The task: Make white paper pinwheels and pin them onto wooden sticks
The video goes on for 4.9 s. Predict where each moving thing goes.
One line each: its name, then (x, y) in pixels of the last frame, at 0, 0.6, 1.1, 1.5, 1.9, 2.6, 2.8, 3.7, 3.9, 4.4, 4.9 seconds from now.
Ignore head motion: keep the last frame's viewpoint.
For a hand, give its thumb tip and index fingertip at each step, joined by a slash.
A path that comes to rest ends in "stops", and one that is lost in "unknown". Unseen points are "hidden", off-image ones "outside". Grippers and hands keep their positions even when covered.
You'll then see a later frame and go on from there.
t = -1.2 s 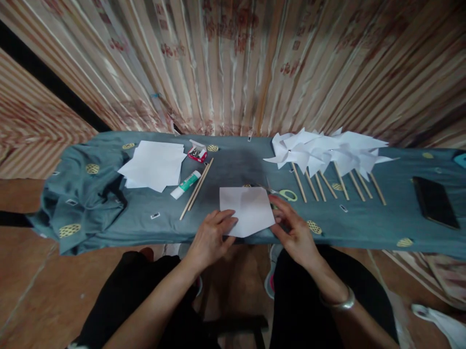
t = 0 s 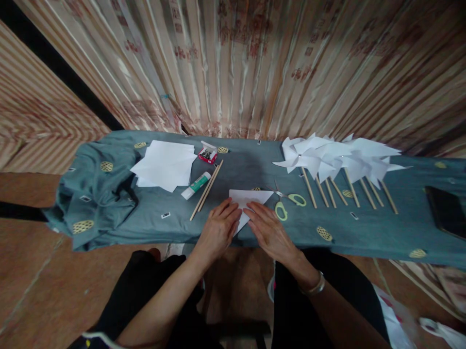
green-handled scissors: (285, 201) (307, 203) (313, 209) stops
left hand: (236, 220)/(243, 212) (227, 219)/(241, 213) (230, 215)/(240, 208) (235, 212)/(239, 201) (235, 216)/(240, 204) (242, 224)/(240, 205) (241, 226)/(240, 205) (225, 216)/(240, 208) (225, 215)/(240, 208) (224, 215)/(239, 208) (230, 205)/(230, 186)
right hand: (252, 222)/(241, 209) (299, 212)/(293, 198) (245, 218)/(242, 202) (246, 219)/(245, 201) (247, 221)/(246, 204) (257, 205)/(260, 193) (267, 195)/(269, 186) (244, 242)/(235, 229) (238, 239)/(230, 235) (230, 254)/(223, 253) (259, 215)/(261, 194)

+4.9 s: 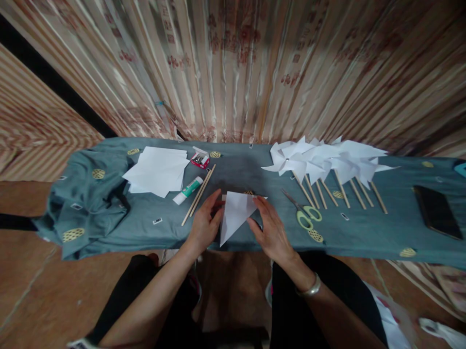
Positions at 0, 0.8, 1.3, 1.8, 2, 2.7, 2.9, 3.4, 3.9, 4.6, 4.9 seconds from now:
white square paper sheet: (237, 210) (259, 208) (242, 222) (245, 228) (250, 220) (251, 213) (247, 210) stops
left hand: (222, 209)/(222, 190) (218, 213)/(232, 192) (218, 214)/(225, 217) (225, 231)/(238, 226) (229, 237)/(242, 231) (237, 221)/(243, 206) (256, 244)/(262, 222) (260, 247)/(261, 220) stops
right hand: (251, 219)/(253, 198) (280, 216)/(273, 210) (271, 226)/(264, 218) (260, 246)/(249, 239) (265, 240)/(256, 236) (262, 216)/(260, 210) (262, 215)/(260, 210) (262, 213)/(260, 208) (262, 213)/(260, 207) (263, 214)/(265, 205) (263, 222)/(267, 206)

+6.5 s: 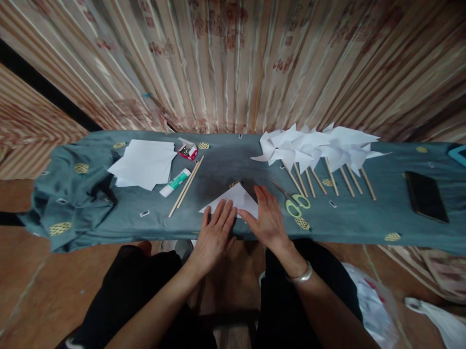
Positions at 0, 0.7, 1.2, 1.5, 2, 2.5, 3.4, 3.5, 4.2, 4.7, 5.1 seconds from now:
white square paper sheet: (236, 201) (237, 206) (233, 206) (233, 191) (240, 194) (241, 194) (217, 160) (214, 154) (225, 160) stops
green-handled scissors: (293, 201) (293, 201) (293, 201) (293, 201) (293, 201) (296, 199) (266, 186) (263, 187) (258, 209) stops
left hand: (231, 233)/(235, 208) (202, 232)/(204, 210) (211, 218)/(210, 195) (209, 202)/(214, 188) (230, 196)/(229, 196) (228, 189)/(225, 190) (199, 166)/(197, 163) (199, 164)/(198, 163) (211, 167)/(209, 166) stops
right hand: (239, 208)/(254, 188) (274, 219)/(271, 203) (258, 215)/(257, 215) (260, 204)/(257, 204) (268, 196)/(265, 194) (289, 196)/(292, 184) (265, 193)/(264, 185) (256, 189)/(254, 183) (250, 214)/(241, 207) stops

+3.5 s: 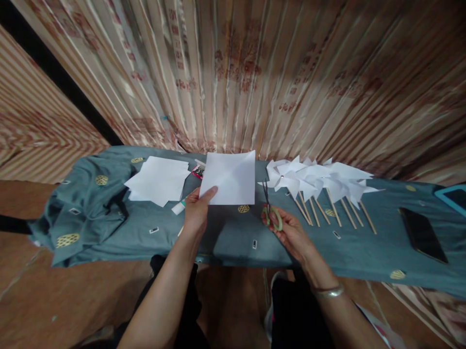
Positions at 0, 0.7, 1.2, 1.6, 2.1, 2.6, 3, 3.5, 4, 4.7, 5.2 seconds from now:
white square paper sheet: (230, 178) (239, 184) (238, 184) (238, 185) (237, 185) (239, 186) (239, 187) (238, 186) (238, 186) (242, 191) (242, 192)
green-handled scissors: (271, 211) (268, 229) (265, 228) stops
left hand: (219, 187)/(216, 185) (227, 190)/(225, 188) (227, 192)/(225, 190) (227, 193)/(223, 190) (225, 193)/(222, 190) (228, 194)/(225, 191) (227, 194)/(225, 191) (228, 194)/(224, 192) (227, 194)/(224, 191) (232, 197)/(228, 194) (233, 198)/(228, 195)
right hand: (270, 215)/(265, 209) (264, 239)/(251, 231) (262, 238)/(251, 231) (260, 239)/(251, 232) (259, 239)/(250, 233) stops

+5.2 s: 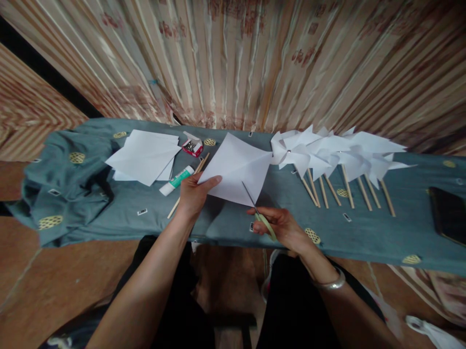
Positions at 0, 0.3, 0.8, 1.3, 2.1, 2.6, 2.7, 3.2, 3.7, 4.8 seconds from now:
white square paper sheet: (237, 170) (237, 170) (240, 173) (243, 174) (242, 175) (233, 174) (245, 194) (265, 190) (245, 184) (208, 164)
green-handled scissors: (258, 213) (259, 214) (259, 213) (259, 212) (260, 213) (307, 203) (317, 194) (302, 190) (278, 187) (251, 223)
left hand: (224, 177)/(220, 174) (225, 178)/(220, 174) (227, 180)/(223, 178) (229, 182)/(225, 179) (229, 182)/(226, 180) (220, 183)/(215, 179) (229, 194)/(225, 189) (237, 192)/(228, 172) (239, 185)/(237, 179) (192, 168)/(190, 161)
right hand: (251, 227)/(246, 215) (251, 227)/(246, 215) (249, 227)/(246, 214) (249, 225)/(246, 206) (248, 224)/(246, 207) (291, 218)/(284, 203) (292, 207)/(296, 188) (281, 198)/(288, 184) (259, 191)/(267, 180) (238, 239)/(243, 232)

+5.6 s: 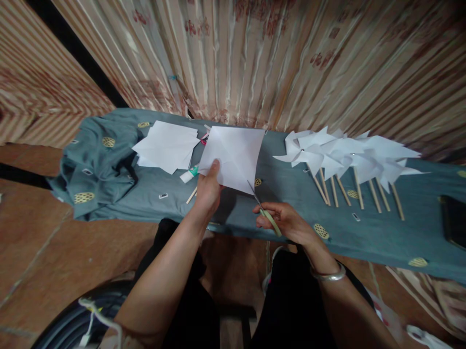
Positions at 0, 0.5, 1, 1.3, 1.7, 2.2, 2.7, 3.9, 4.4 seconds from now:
white square paper sheet: (232, 158) (235, 158) (234, 158) (234, 158) (233, 157) (231, 158) (238, 162) (244, 169) (243, 169)
left hand: (217, 160)/(214, 153) (218, 161)/(214, 152) (218, 162)/(214, 155) (218, 162)/(213, 154) (216, 162)/(213, 156) (215, 162)/(212, 155) (222, 164)/(220, 157) (227, 169)/(226, 162) (228, 169)/(227, 164)

